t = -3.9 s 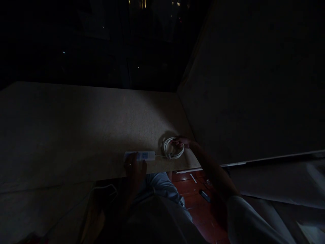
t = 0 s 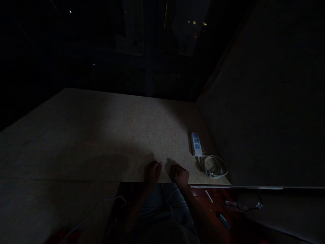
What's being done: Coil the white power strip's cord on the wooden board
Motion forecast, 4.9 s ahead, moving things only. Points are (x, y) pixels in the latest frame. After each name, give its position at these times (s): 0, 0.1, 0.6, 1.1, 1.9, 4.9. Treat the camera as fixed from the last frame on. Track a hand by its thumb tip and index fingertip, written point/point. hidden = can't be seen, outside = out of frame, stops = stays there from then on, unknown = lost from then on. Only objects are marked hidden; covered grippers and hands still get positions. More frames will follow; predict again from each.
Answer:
white power strip with cord: (197, 144) (197, 144) (197, 144) (197, 144) (197, 143) (160, 144)
left hand: (161, 163)/(161, 169) (161, 163)/(161, 170) (160, 163)/(161, 170) (160, 163)/(161, 167) (165, 166)/(165, 169) (119, 154)/(116, 153)
right hand: (175, 170)/(170, 169) (175, 170)/(170, 169) (174, 171)/(169, 170) (174, 172)/(169, 174) (205, 156)/(204, 153) (200, 141)/(200, 139)

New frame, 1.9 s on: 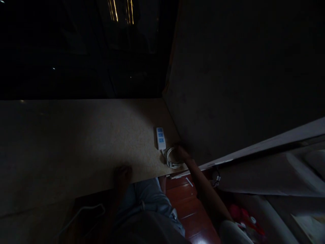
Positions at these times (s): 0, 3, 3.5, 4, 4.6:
white power strip with cord: (161, 138) (115, 149) (120, 147) (112, 151) (109, 156)
left hand: (130, 168)/(132, 172) (67, 171)/(64, 170) (11, 190)/(18, 190) (51, 182)/(52, 179) (109, 177)/(114, 169)
right hand: (172, 149)/(171, 146) (160, 136)/(162, 134) unknown

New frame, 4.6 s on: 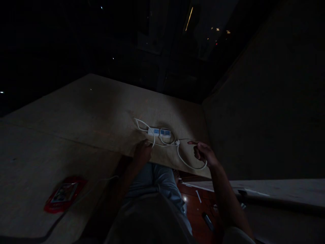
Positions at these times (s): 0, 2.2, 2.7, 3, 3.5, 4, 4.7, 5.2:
left hand: (149, 149)/(152, 145) (138, 123)/(131, 118) (133, 122)/(132, 121) (135, 123)/(136, 118) (146, 138)/(148, 131) (144, 129)/(144, 126) (146, 135)/(137, 130) (153, 141)/(149, 141)
right hand: (197, 143)/(189, 144) (223, 147)/(207, 144) (224, 130)/(210, 126) (206, 123)/(193, 121) (166, 126)/(160, 128) (152, 131)/(151, 134) (160, 124)/(155, 124) (183, 144)/(183, 140)

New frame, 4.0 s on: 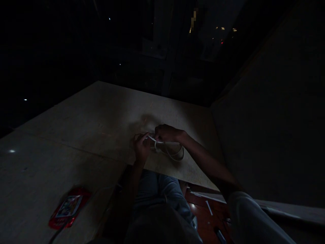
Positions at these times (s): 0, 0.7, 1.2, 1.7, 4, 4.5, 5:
white power strip with cord: (161, 142) (161, 141) (167, 141) (168, 141) (155, 134) (159, 137) (159, 138)
left hand: (150, 138)/(150, 134) (152, 144)/(143, 138) (159, 150)/(156, 149) unknown
right hand: (158, 140)/(157, 143) (167, 134)/(161, 133) (192, 153)/(191, 149) (182, 155)/(181, 151) (227, 161)/(226, 160) (179, 188)/(174, 177) (187, 234)/(171, 210)

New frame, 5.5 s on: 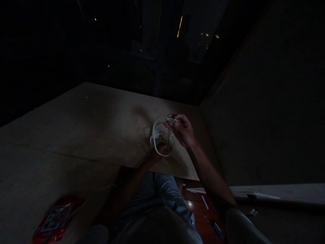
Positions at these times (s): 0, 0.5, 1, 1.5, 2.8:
white power strip with cord: (156, 136) (155, 135) (157, 133) (155, 137) (160, 142)
left hand: (172, 151)/(171, 150) (150, 148)/(154, 141) (168, 136)/(172, 127) (171, 137)/(173, 128) (168, 134)/(165, 135)
right hand: (176, 124)/(176, 120) (171, 113)/(174, 115) (165, 119)/(167, 119) (167, 129)/(168, 131) (168, 142)/(165, 138)

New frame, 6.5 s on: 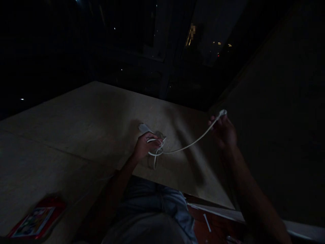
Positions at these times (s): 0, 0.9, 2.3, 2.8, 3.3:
white power strip with cord: (148, 133) (148, 133) (141, 131) stops
left hand: (161, 141)/(157, 139) (162, 130)/(163, 132) (148, 137)/(141, 144) (148, 147)/(142, 147) (144, 145)/(149, 137)
right hand: (222, 114)/(220, 114) (161, 133)/(159, 145) (228, 136)/(227, 140) (214, 149)/(215, 151) (204, 150)/(205, 148)

